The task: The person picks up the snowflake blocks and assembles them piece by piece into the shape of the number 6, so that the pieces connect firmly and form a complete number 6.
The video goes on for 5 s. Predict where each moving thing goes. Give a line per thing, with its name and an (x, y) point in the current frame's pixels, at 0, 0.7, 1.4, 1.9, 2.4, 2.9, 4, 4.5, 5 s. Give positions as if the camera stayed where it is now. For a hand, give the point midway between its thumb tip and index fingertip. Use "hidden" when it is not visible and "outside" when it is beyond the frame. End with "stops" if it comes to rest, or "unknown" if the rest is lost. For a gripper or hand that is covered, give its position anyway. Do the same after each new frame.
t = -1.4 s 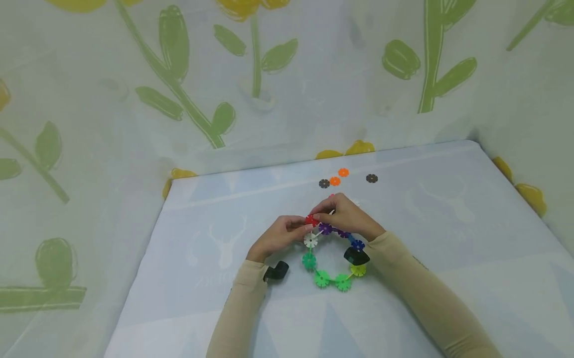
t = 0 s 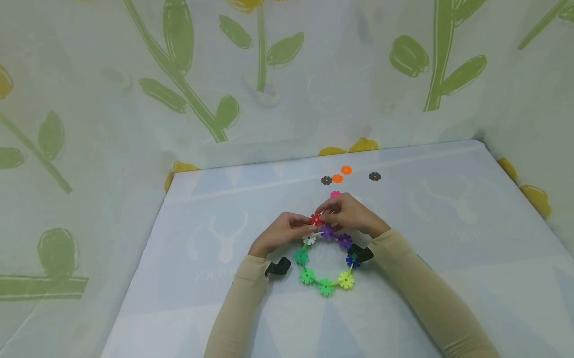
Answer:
brown snowflake block: (375, 176) (375, 176) (375, 174) (375, 173) (358, 185) (330, 202) (323, 212) stops
right hand: (317, 219) (316, 216) (344, 187) (373, 175) (356, 184) (329, 202) (323, 210) (322, 216) (323, 217)

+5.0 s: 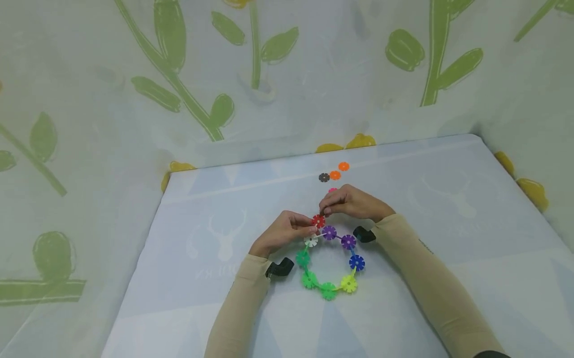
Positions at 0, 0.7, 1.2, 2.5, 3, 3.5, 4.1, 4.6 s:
white snowflake block: hidden hidden (352, 198) (322, 200) (321, 202) (322, 203) (319, 206) (318, 207)
right hand: (320, 215) (323, 199) (348, 193) (322, 198) (319, 200) (319, 200) (316, 203) (315, 204)

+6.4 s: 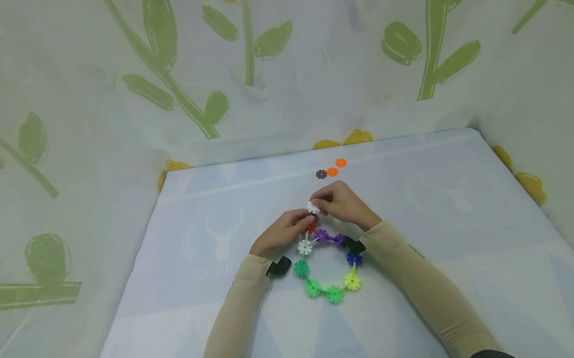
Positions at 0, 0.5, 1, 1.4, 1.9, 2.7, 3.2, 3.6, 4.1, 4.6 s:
brown snowflake block: (315, 218) (314, 217) (317, 217) (310, 210) (311, 210) (311, 212) (313, 212) (312, 207) stops
white snowflake block: (314, 207) (314, 207) (315, 208) (316, 199) (311, 200) (310, 204) (313, 205) (315, 194) (317, 192) (311, 197)
right hand: (309, 204) (310, 204) (310, 205) (313, 193) (309, 198) (309, 203) (312, 203) (315, 189) (313, 195) (309, 196)

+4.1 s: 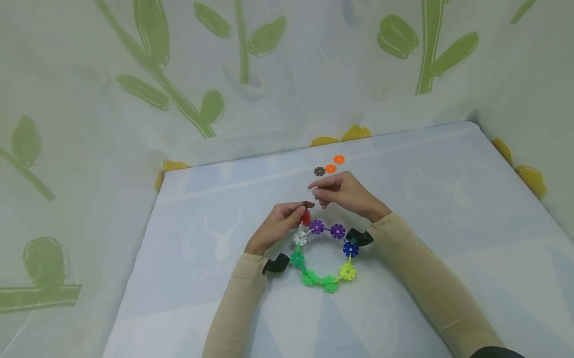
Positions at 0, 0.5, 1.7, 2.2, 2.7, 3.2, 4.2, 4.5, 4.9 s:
white snowflake block: (314, 190) (308, 195) (308, 198) (308, 196) (311, 194) (310, 195) (308, 197) (310, 194) (346, 189)
right hand: (310, 193) (307, 194) (306, 195) (307, 193) (308, 193) (308, 192) (306, 194) (310, 189) (345, 184)

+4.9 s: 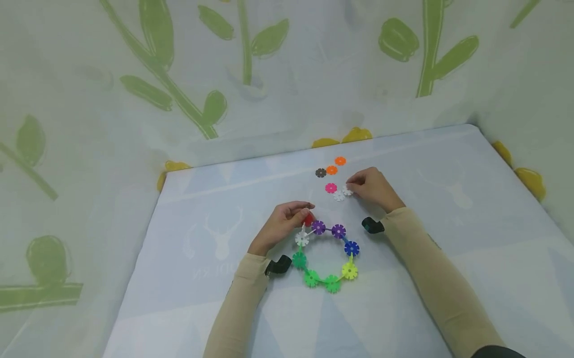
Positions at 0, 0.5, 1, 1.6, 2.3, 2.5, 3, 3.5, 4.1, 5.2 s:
white snowflake block: (339, 195) (340, 195) (317, 195) (312, 200) (311, 202) (311, 203) (310, 204) (311, 204) (321, 195) hidden
right hand: (346, 185) (337, 197) (317, 191) (310, 198) (308, 199) (309, 199) (309, 201) (309, 202) (319, 193) (312, 216)

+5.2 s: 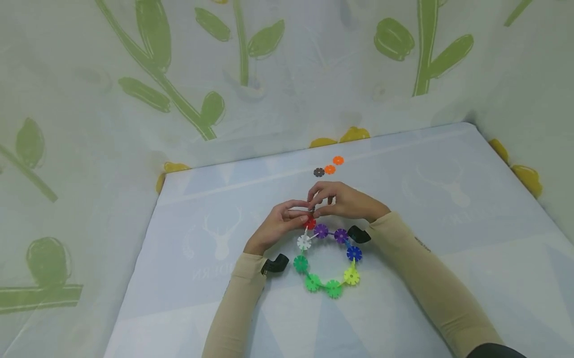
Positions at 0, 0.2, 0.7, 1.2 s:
left hand: (307, 213) (308, 219) (309, 221) (305, 225)

